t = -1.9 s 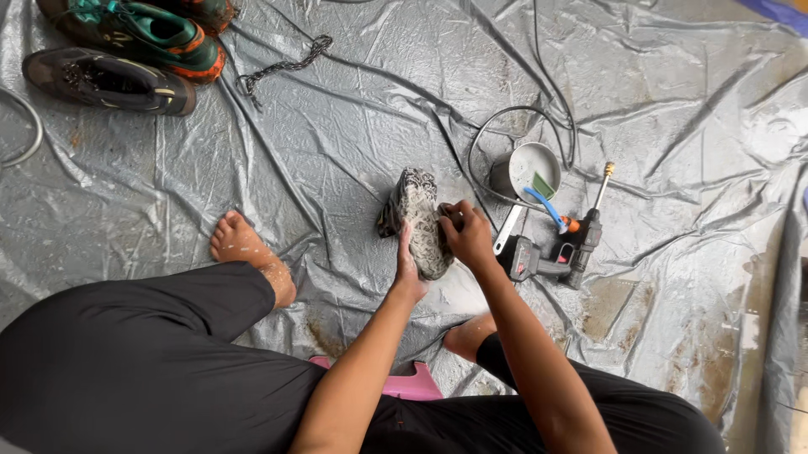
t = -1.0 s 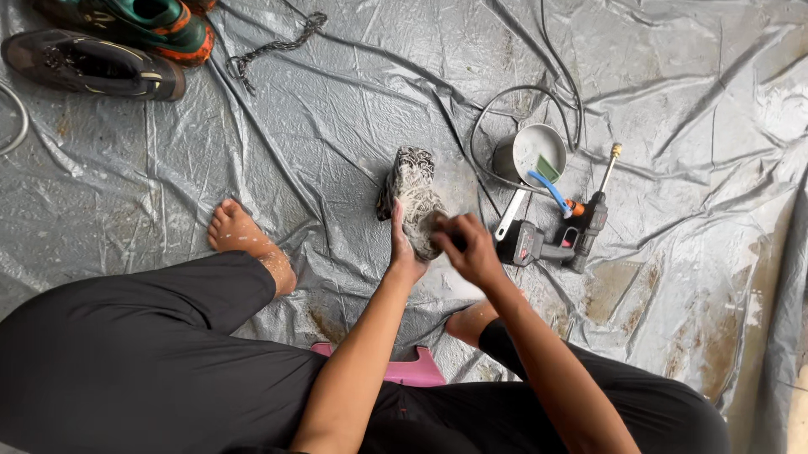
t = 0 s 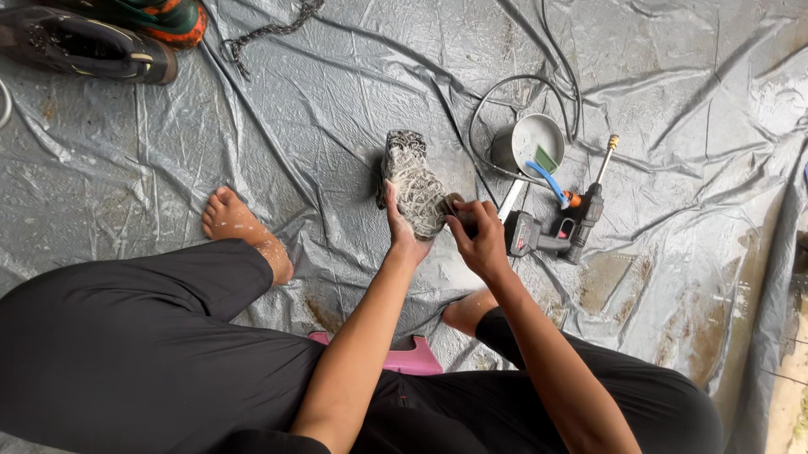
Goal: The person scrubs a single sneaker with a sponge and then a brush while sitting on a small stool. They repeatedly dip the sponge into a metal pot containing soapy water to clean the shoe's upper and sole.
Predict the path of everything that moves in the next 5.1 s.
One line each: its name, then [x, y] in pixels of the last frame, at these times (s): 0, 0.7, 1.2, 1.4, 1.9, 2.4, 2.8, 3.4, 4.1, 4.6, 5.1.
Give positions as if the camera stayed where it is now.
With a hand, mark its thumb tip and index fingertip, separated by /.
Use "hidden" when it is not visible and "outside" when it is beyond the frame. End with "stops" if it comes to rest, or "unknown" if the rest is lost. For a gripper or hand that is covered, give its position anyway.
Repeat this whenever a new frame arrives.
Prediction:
soapy dark sneaker: [412, 185] [415, 183] [419, 197] [411, 187] [417, 203] [412, 201] [409, 191] [396, 206] [407, 197] [410, 206] [410, 199]
small dark scrubbing sponge: [458, 209] [437, 215] [454, 202] [417, 216] [456, 184] [529, 144] [426, 195] [400, 229] [405, 229] [438, 211] [441, 223]
left hand: [387, 186]/[422, 182] [398, 192]/[439, 199] [404, 201]/[435, 198] [398, 202]/[429, 198] [390, 207]/[415, 211] [392, 200]/[397, 212] [388, 186]/[417, 194] [372, 199]/[407, 207] [384, 186]/[416, 203] [407, 200]/[428, 209] [404, 203]/[430, 206]
right hand: [450, 226]/[459, 215] [430, 233]/[438, 223] [446, 210]/[454, 201] [412, 233]/[416, 220] [446, 195]/[454, 186] [520, 151]/[528, 143] [423, 203]/[425, 192] [402, 237]/[409, 225] [396, 249]/[406, 233] [424, 217]/[441, 208] [426, 233]/[444, 222]

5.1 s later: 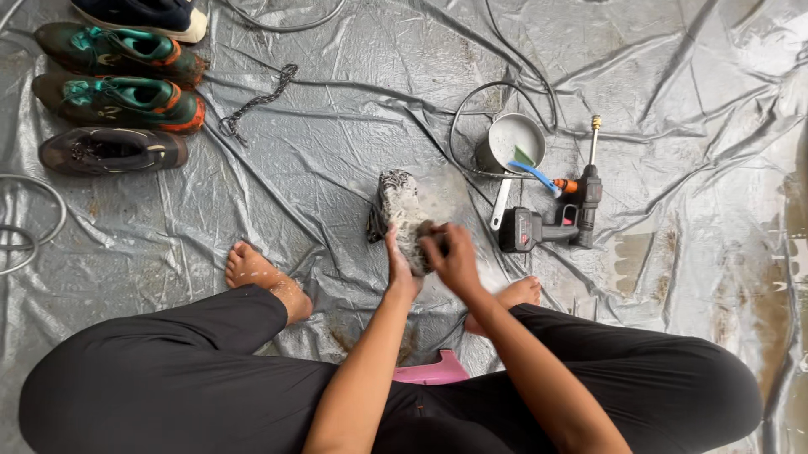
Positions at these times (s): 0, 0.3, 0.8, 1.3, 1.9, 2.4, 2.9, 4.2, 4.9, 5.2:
soapy dark sneaker: [400, 219] [394, 217] [393, 215] [389, 216] [387, 216] [387, 210] [397, 219] [405, 225] [399, 219] [406, 222]
small dark scrubbing sponge: [431, 235] [422, 234] [416, 240] [440, 222] [428, 226] [407, 240] [440, 223] [441, 223] [433, 226] [444, 220]
left hand: [393, 223]/[422, 223] [390, 224]/[418, 221] [389, 225]/[415, 223] [373, 218]/[397, 210] [378, 220]/[405, 212] [383, 218]/[417, 223] [392, 227]/[420, 220] [404, 232]/[415, 233] stops
right hand: [418, 246]/[433, 233] [409, 246]/[425, 233] [406, 253]/[418, 240] [429, 233]/[443, 223] [417, 238]/[430, 224] [399, 259]/[411, 244] [432, 231]/[444, 223] [432, 228]/[445, 220] [421, 235]/[434, 225] [435, 228]/[449, 221]

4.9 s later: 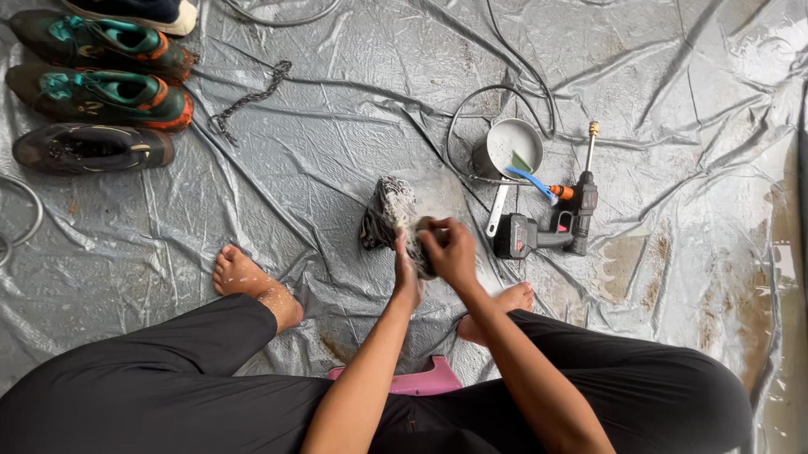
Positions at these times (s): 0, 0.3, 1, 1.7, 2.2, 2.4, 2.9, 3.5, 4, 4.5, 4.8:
soapy dark sneaker: [395, 223] [402, 226] [398, 217] [400, 220] [392, 214] [391, 218] [401, 205] [384, 200] [382, 200] [375, 230] [376, 226]
small dark scrubbing sponge: [429, 231] [441, 226] [420, 233] [441, 226] [404, 247] [432, 226] [500, 170] [491, 134] [382, 225] [408, 225] [393, 228]
left hand: [400, 234]/[417, 231] [395, 238]/[413, 233] [379, 231]/[409, 225] [384, 237]/[409, 229] [384, 232]/[410, 220] [379, 233]/[405, 221] [381, 219]/[398, 216] [352, 210]/[364, 217] [348, 207]/[364, 224] [351, 222]/[366, 242] [352, 224]/[368, 242]
right hand: [417, 240]/[431, 229] [431, 233]/[446, 226] [411, 249]/[421, 235] [430, 238]/[446, 228] [394, 270]/[403, 253] [420, 239]/[434, 226] [487, 177]/[498, 172] [490, 149]/[495, 142] [371, 243]/[370, 225] [395, 231]/[403, 222] [380, 241]/[381, 228]

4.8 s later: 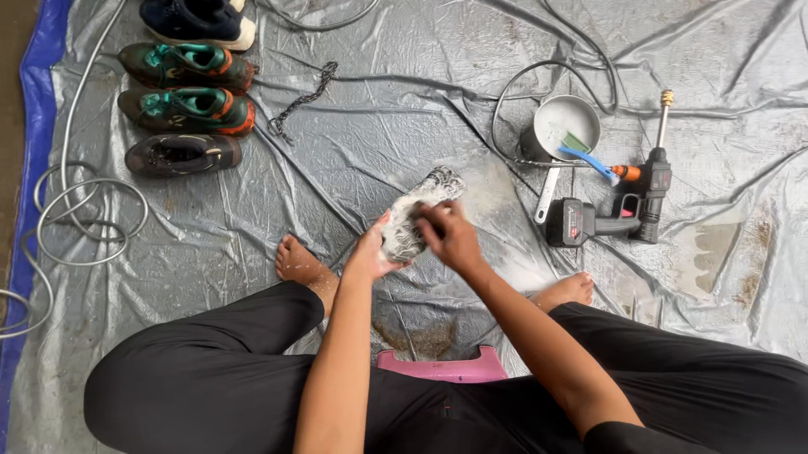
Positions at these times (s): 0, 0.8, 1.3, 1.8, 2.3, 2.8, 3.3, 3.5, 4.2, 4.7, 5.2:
soapy dark sneaker: [418, 216] [422, 206] [422, 211] [415, 211] [419, 209] [428, 200] [437, 197] [442, 199] [437, 195] stops
small dark scrubbing sponge: [425, 216] [407, 219] [430, 194] [415, 206] [458, 168] [551, 132] [558, 133] [558, 133] [558, 133] [558, 133] hidden
blue long-handled brush: [590, 163] [590, 163] [590, 163] [590, 163] [590, 163] [587, 140] [608, 145] [626, 132] [457, 220] [466, 219] [459, 228]
left hand: [393, 214]/[410, 231] [399, 205]/[418, 218] [400, 203]/[421, 217] [380, 214]/[391, 221] [379, 211]/[386, 210] [388, 217]/[400, 218] [404, 205]/[440, 220] [409, 208]/[447, 216] [414, 199]/[455, 216] [408, 200]/[452, 217] [403, 197]/[450, 216]
right hand: [418, 230]/[419, 217] [398, 234]/[401, 221] [417, 202]/[430, 197] [413, 220]/[412, 215] [448, 169]/[454, 161] [577, 141]/[579, 139] [627, 146]/[632, 148] [659, 137]/[663, 143] [477, 237]/[466, 228] [478, 235]/[474, 226] [469, 244]/[463, 229]

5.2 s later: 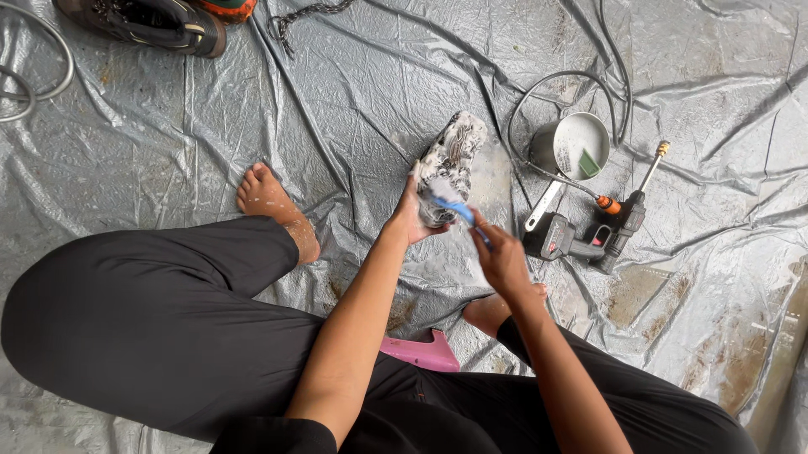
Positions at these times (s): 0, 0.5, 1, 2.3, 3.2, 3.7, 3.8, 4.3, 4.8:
soapy dark sneaker: [449, 169] [452, 174] [448, 166] [465, 175] [464, 172] [462, 169] [461, 170] [458, 169] [456, 165]
blue long-handled brush: [468, 217] [466, 206] [479, 198] [507, 235] [514, 241] [502, 259] [503, 241] [514, 268] [479, 224]
left hand: [416, 165]/[452, 198] [429, 163]/[458, 202] [456, 213]/[415, 156] [439, 178]/[453, 204] [439, 174]/[460, 199] [437, 175]/[445, 203] [432, 179]/[449, 207] [430, 168]/[453, 189] [427, 166]/[452, 191]
right hand: [473, 236]/[470, 219] [468, 230]/[469, 214] [478, 209]/[478, 194] [453, 218]/[462, 199] [474, 209]/[489, 209] [444, 232]/[459, 228] [461, 209]/[477, 209] [501, 192]/[516, 198] [461, 227]/[467, 203]

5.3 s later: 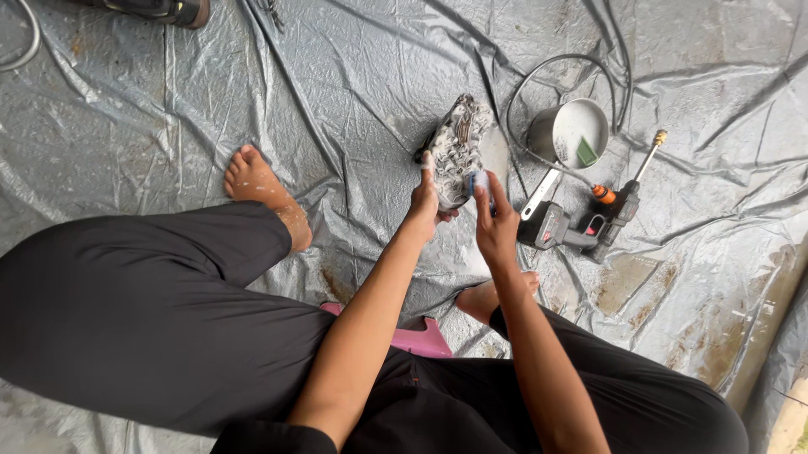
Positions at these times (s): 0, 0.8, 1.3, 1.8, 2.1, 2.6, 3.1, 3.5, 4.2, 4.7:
blue long-handled brush: [485, 199] [471, 213] [497, 199] [489, 238] [491, 227] [499, 203] [479, 225] [496, 213] [498, 211] [505, 208]
right hand: [481, 199]/[487, 181] [455, 219]/[462, 194] [476, 193]/[493, 181] [444, 215]/[450, 196] [459, 206]/[466, 192] [479, 192]/[491, 183] [451, 215]/[464, 205] [473, 205]/[484, 197] [478, 200]/[489, 194] [482, 202]/[496, 191]

